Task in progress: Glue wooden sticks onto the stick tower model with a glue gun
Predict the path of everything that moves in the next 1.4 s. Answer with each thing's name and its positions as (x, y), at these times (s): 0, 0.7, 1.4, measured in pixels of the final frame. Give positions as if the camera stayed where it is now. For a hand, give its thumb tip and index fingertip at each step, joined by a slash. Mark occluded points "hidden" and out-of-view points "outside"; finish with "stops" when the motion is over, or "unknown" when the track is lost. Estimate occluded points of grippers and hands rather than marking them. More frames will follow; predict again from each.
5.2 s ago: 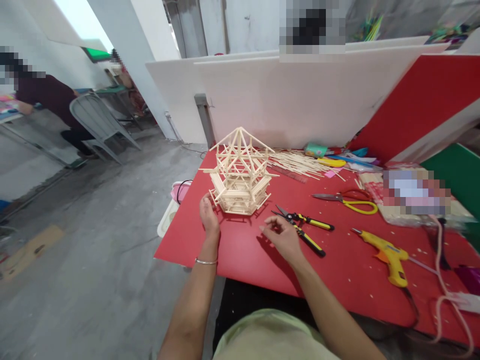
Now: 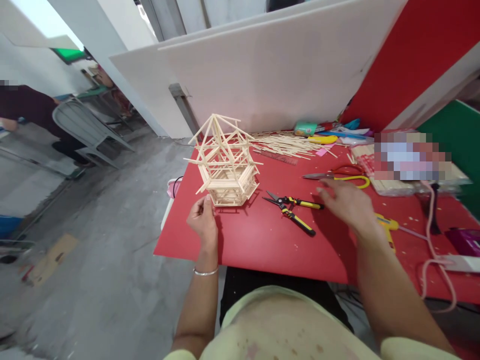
black and yellow snips: (289, 207) (287, 214) (235, 209)
right hand: (316, 192)/(318, 183) (290, 227)/(297, 210) (240, 226)/(240, 200)

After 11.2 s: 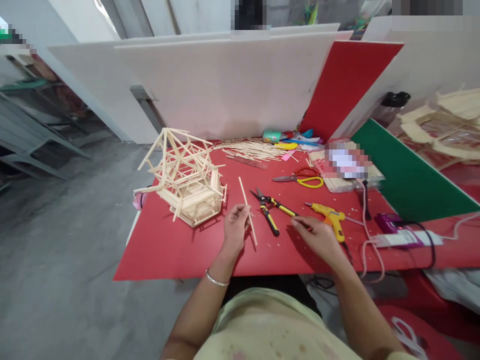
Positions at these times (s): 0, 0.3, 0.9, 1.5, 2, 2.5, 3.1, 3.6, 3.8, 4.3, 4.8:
wooden stick: (247, 211) (247, 218) (244, 207) (241, 214) (238, 207) (270, 210) (244, 205) stops
left hand: (249, 207)/(248, 210) (249, 211)/(249, 214) (246, 213)/(245, 213) (245, 215)/(241, 219) (233, 202)/(236, 200) (250, 218)/(255, 214) (218, 194)/(219, 202) stops
right hand: (294, 221)/(290, 220) (274, 224)/(276, 212) (267, 222)/(273, 200) (260, 223)/(257, 217) (259, 224)/(253, 222) (264, 210)/(257, 208) (251, 212)/(244, 204) (251, 216)/(244, 207) (249, 215)/(242, 207) (250, 215)/(243, 208) (253, 216)/(247, 204)

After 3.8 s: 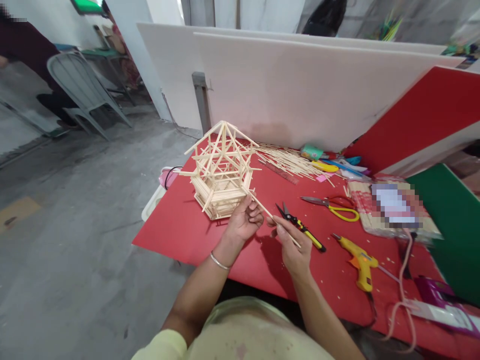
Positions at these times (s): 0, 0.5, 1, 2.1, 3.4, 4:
wooden stick: (271, 217) (271, 216) (274, 216) (255, 200) stops
right hand: (279, 229)/(274, 218) (280, 229)/(274, 219) (284, 232)/(279, 217) (263, 211)/(260, 204) (259, 206)/(260, 206) (259, 206)/(259, 206)

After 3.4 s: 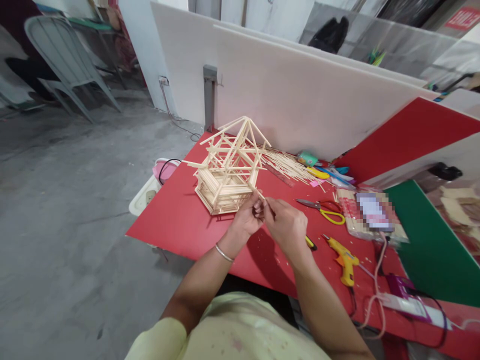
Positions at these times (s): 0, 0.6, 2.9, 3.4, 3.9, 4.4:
black and yellow snips: (311, 243) (311, 243) (297, 246) (292, 239) (293, 242) (296, 246)
wooden stick: (262, 197) (262, 196) hidden (289, 211) (293, 215) (289, 213)
right hand: (266, 203)/(265, 204) (266, 203)/(265, 204) (299, 276)/(283, 245) (284, 251)/(282, 233) (291, 259)/(284, 235) (297, 265)/(286, 238)

